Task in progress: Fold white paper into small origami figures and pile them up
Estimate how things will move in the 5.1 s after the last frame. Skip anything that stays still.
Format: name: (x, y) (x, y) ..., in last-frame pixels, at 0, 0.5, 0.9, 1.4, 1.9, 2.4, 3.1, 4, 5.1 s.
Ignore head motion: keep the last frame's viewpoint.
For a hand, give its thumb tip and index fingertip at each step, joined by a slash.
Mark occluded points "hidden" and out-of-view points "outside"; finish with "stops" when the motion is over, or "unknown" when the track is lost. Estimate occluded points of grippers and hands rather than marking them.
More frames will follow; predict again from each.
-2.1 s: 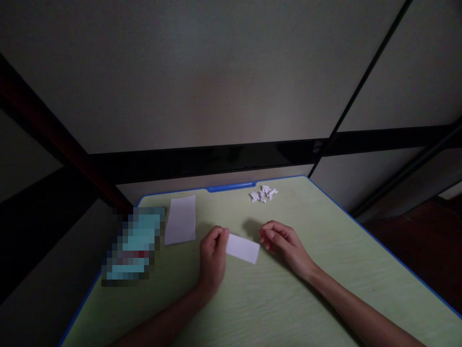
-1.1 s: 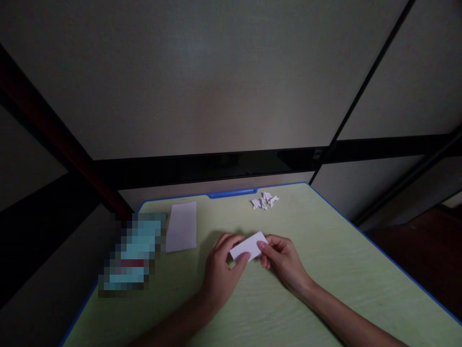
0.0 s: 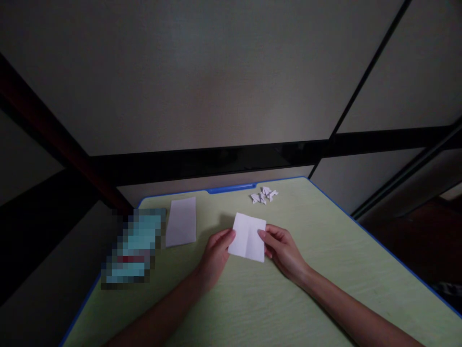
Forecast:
white folded paper sheet: (248, 237) (250, 240) (254, 243) (245, 243) (245, 244) (246, 250) (248, 257) (242, 244) (245, 248)
left hand: (237, 231)/(244, 231) (239, 235)/(240, 232) (243, 241)/(243, 239) (241, 242)/(242, 233) (240, 243)/(242, 232) (245, 243)/(252, 239) (251, 245)/(244, 240) (241, 235)/(232, 241) (241, 237)/(241, 239)
right hand: (259, 232)/(258, 240) (260, 235)/(265, 244) (258, 238)/(260, 242) (255, 245)/(263, 248) (255, 246)/(259, 250) (251, 242)/(260, 251) (253, 237)/(260, 253) (249, 245)/(257, 259) (261, 231)/(263, 244)

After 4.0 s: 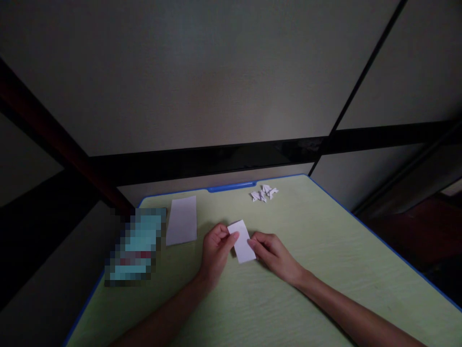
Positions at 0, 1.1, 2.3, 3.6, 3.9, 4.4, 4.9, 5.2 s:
white folded paper sheet: (242, 242) (245, 246) (253, 243) (254, 241) (253, 241) (247, 236) (245, 226) (248, 224)
left hand: (241, 233)/(232, 239) (240, 235)/(241, 237) (245, 241)/(249, 234) (257, 255)/(246, 223) (255, 254)/(246, 223) (233, 241)/(241, 224) (226, 222)/(229, 216) (226, 223)/(228, 221)
right hand: (249, 242)/(257, 257) (261, 228)/(263, 242) (254, 240)/(253, 246) (253, 247)/(251, 247) (252, 248)/(249, 244) (251, 239)/(249, 242) (260, 231)/(256, 233) (267, 223)/(263, 224)

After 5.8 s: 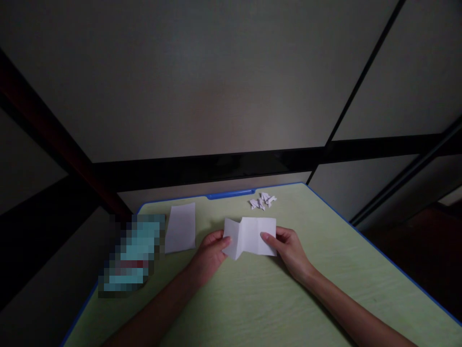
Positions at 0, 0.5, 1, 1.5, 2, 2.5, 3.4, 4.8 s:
white folded paper sheet: (247, 236) (246, 239) (245, 230) (245, 236) (244, 239) (254, 275) (242, 279) (248, 301)
left hand: (232, 239)/(233, 235) (238, 244)/(241, 234) (230, 237)/(231, 228) (228, 236)/(228, 230) (226, 233)/(221, 231) (239, 245)/(235, 227) (242, 241)/(247, 241) (261, 260)/(265, 273)
right hand: (262, 235)/(260, 238) (258, 242)/(255, 244) (263, 237)/(265, 240) (262, 236)/(259, 231) (262, 243)/(267, 241) (261, 254)/(258, 246) (253, 264)/(240, 243) (251, 247)/(251, 257)

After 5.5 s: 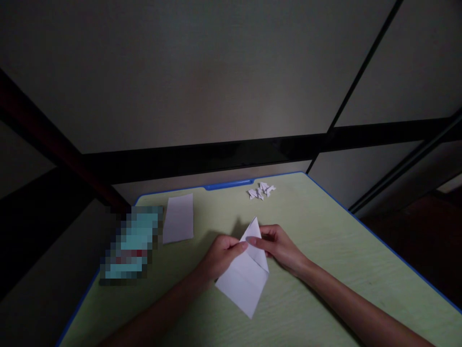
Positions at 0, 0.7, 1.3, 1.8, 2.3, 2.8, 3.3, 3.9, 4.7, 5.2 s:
white folded paper sheet: (246, 271) (243, 256) (243, 257) (243, 258) (242, 257) (244, 267) (252, 283) (252, 285) (254, 280) (252, 272)
left hand: (250, 244)/(246, 260) (242, 231)/(242, 245) (237, 226)/(238, 241) (244, 236)/(241, 250) (244, 236)/(242, 248) (248, 244)/(245, 256) (258, 259)/(252, 272) (259, 260)/(251, 273) (255, 253)/(248, 266) (250, 246)/(245, 259)
right hand: (249, 240)/(249, 245) (252, 237)/(260, 251) (251, 241)/(257, 255) (251, 242)/(257, 255) (250, 242)/(258, 255) (252, 238)/(258, 251) (255, 235)/(256, 238) (257, 227)/(265, 241) (249, 233)/(258, 248) (250, 236)/(262, 250)

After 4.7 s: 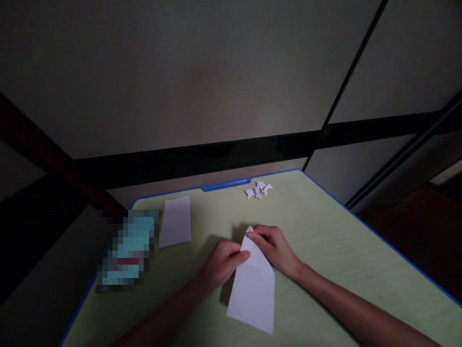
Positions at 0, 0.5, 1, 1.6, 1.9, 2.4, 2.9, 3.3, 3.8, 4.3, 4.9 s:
white folded paper sheet: (253, 281) (251, 273) (247, 262) (245, 253) (250, 244) (247, 238) (252, 235) (248, 242) (240, 250) (236, 251) (234, 252)
left hand: (254, 253)/(247, 267) (248, 247)/(244, 260) (242, 240)/(237, 253) unknown
right hand: (247, 234)/(257, 248) (248, 238)/(261, 250) (248, 235)/(259, 252) (251, 234)/(262, 246) (256, 224)/(261, 235) (256, 229)/(260, 228) (264, 221)/(263, 220) (258, 230)/(258, 230) (255, 242)/(242, 236) (254, 257)/(234, 238) (253, 256)/(234, 241)

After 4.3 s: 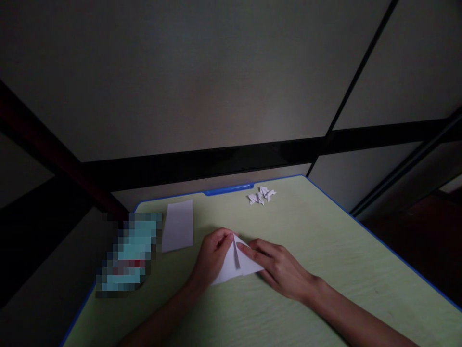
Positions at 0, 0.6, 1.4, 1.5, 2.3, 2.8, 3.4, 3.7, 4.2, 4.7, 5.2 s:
white folded paper sheet: (238, 258) (235, 259) (240, 263) (242, 265) (241, 260) (244, 262) (242, 260) (241, 260) (242, 262) (253, 288) (248, 277)
left hand: (235, 236)/(237, 242) (235, 236)/(234, 244) (240, 239)/(238, 246) (242, 241)/(240, 248) (252, 250)/(251, 261) (249, 253)/(248, 265) (245, 252)/(240, 263) (244, 251)/(239, 263) (244, 255)/(239, 263) (259, 280)/(253, 284) (254, 269)/(250, 275)
right hand: (256, 265)/(236, 245) (255, 263)/(236, 248) (253, 249)/(250, 250) (249, 255)/(248, 259) (246, 259)/(246, 266) (252, 257)/(257, 267) (254, 256)/(257, 270) (255, 259)/(256, 271) (253, 264)/(256, 273) (248, 255)/(256, 263) (247, 251)/(256, 266)

